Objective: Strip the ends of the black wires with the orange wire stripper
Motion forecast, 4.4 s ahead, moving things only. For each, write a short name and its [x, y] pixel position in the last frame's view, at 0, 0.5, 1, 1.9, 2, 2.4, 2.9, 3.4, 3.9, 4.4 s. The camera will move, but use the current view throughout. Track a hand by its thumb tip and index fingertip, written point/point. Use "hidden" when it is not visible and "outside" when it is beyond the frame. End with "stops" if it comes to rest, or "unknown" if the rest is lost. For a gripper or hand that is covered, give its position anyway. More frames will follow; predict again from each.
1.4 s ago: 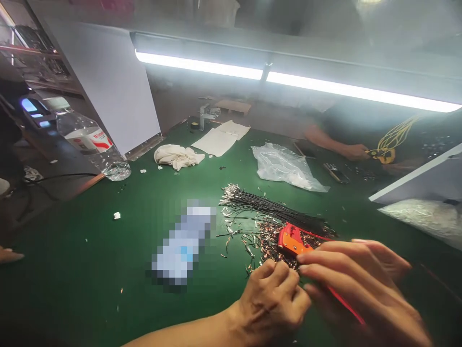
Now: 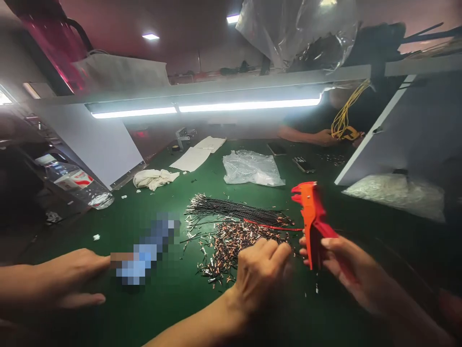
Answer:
orange wire stripper: [313, 214] [313, 218] [323, 214] [322, 218] [321, 218] [316, 219] [314, 219] [313, 219] [313, 219] [317, 218]
left hand: [281, 253]/[285, 263] [284, 246]/[287, 254] [278, 253]/[284, 253] [299, 274]/[310, 269] [300, 272]/[309, 268] [292, 264]/[295, 253] [289, 256]/[291, 259] [291, 260]/[289, 272] [288, 256]/[289, 270] [281, 251]/[282, 268]
right hand: [315, 238]/[303, 238] [317, 239]/[296, 218] [329, 241]/[310, 218] [333, 236]/[312, 224] [334, 237]/[311, 227] [334, 238]/[309, 235] unknown

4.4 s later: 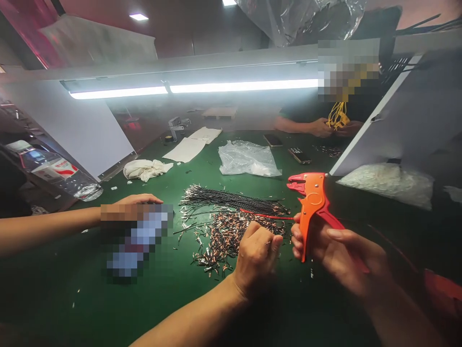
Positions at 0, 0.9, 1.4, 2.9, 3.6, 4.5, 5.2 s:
orange wire stripper: [315, 204] [309, 207] [308, 227] [300, 232] [304, 216] [316, 213] [301, 228]
short black wire with metal terminal: hidden [251, 228] [235, 224] [259, 214] [263, 212] [282, 229] [262, 211]
left hand: [278, 238]/[279, 255] [264, 224]/[271, 237] [250, 214]/[257, 227] [255, 212]/[260, 216] [262, 215]/[265, 212] [273, 231]/[282, 227] [254, 216]/[260, 211]
right hand: [326, 228]/[303, 210] [331, 241]/[299, 230] [338, 275]/[296, 248] [320, 264]/[288, 258] [314, 243]/[288, 234] [320, 242]/[292, 225] [316, 266]/[282, 244]

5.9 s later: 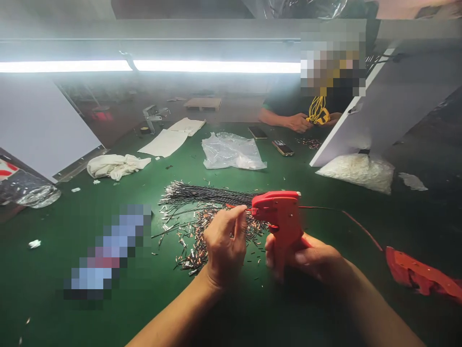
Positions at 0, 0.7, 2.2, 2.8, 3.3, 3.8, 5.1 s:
orange wire stripper: [287, 226] [283, 225] [286, 226] [275, 225] [264, 219] [265, 221] [282, 207]
short black wire with metal terminal: [247, 208] [246, 209] [246, 215] [241, 210] [234, 206] [234, 208] [244, 209]
left hand: [242, 216]/[247, 209] [242, 216]/[247, 210] [241, 218]/[247, 214] [236, 213]/[240, 212] [228, 208]/[232, 210] [228, 209]/[233, 212] [239, 211]/[241, 212]
right hand: [297, 261]/[267, 244] [297, 262]/[267, 247] [289, 243]/[276, 259] [282, 241]/[273, 255] [265, 230]/[261, 249] [265, 232]/[262, 252] [278, 233]/[263, 216]

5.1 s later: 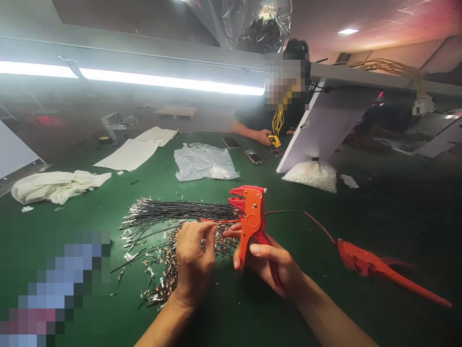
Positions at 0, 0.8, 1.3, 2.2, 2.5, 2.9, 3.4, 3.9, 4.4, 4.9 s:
orange wire stripper: [253, 220] [246, 231] [242, 233] [244, 233] [243, 233] [243, 233] [243, 232] [255, 220] [264, 217] [262, 218]
left hand: [212, 228]/[216, 229] [216, 235]/[219, 236] [224, 241]/[230, 246] [230, 242]/[232, 249] [230, 242]/[233, 248] [227, 240]/[232, 246] [226, 240]/[230, 245] [228, 240]/[235, 243] [239, 246]/[244, 249] [237, 245]/[242, 250]
right hand: [251, 248]/[236, 231] [249, 265]/[226, 246] [242, 267]/[224, 251] [242, 253]/[237, 270] [242, 250]/[238, 271] [241, 247]/[237, 270] [240, 245]/[239, 268] [247, 241]/[239, 237] [245, 242]/[245, 233] [245, 244]/[245, 234]

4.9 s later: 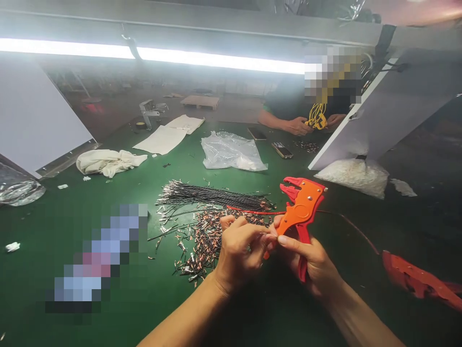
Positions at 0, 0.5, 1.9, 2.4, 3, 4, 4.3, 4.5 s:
orange wire stripper: [300, 211] [300, 212] [281, 233] [279, 234] [282, 234] [282, 230] [282, 231] [282, 235]
short black wire with metal terminal: hidden hidden [237, 204] [236, 206] [246, 210] stops
left hand: [269, 234]/[274, 240] [268, 236]/[274, 245] [243, 202]/[245, 206] [247, 206]/[246, 210] [247, 207]/[246, 215] [244, 206]/[244, 214] [244, 204]/[242, 212] [242, 204]/[242, 209]
right hand: [279, 235]/[278, 225] [278, 235]/[275, 226] [284, 276]/[266, 264] [282, 272]/[267, 266] [285, 271]/[270, 270] [281, 252]/[275, 268] [283, 257]/[272, 267] [284, 261]/[268, 266]

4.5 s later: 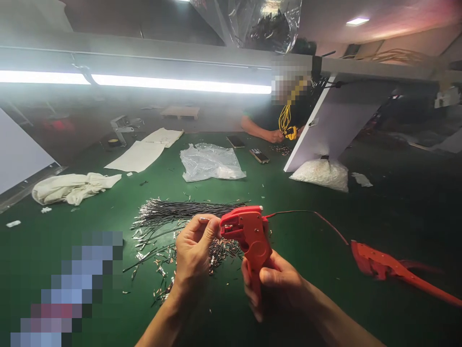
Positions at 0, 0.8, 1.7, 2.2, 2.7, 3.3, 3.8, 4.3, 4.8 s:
orange wire stripper: [256, 245] [254, 243] [257, 244] [260, 242] [260, 242] [256, 243] [254, 241] [276, 221] [273, 224]
short black wire with metal terminal: [219, 226] [210, 221] [215, 222] [216, 223] [216, 224] [219, 228] [222, 226] [244, 246] [245, 247]
left hand: [215, 220]/[217, 224] [216, 220]/[218, 220] [220, 220]/[221, 219] [222, 221]/[223, 223] [221, 222]/[222, 224] [214, 221]/[219, 242] [218, 226]/[223, 237] [237, 245]/[235, 261] [241, 245]/[242, 259]
right hand: [258, 273]/[246, 280] [258, 272]/[244, 277] [262, 280]/[245, 282] [260, 272]/[251, 280] [258, 266]/[252, 281] [257, 266]/[247, 281] [260, 272]/[238, 273] [257, 249]/[253, 237] [255, 250]/[251, 244]

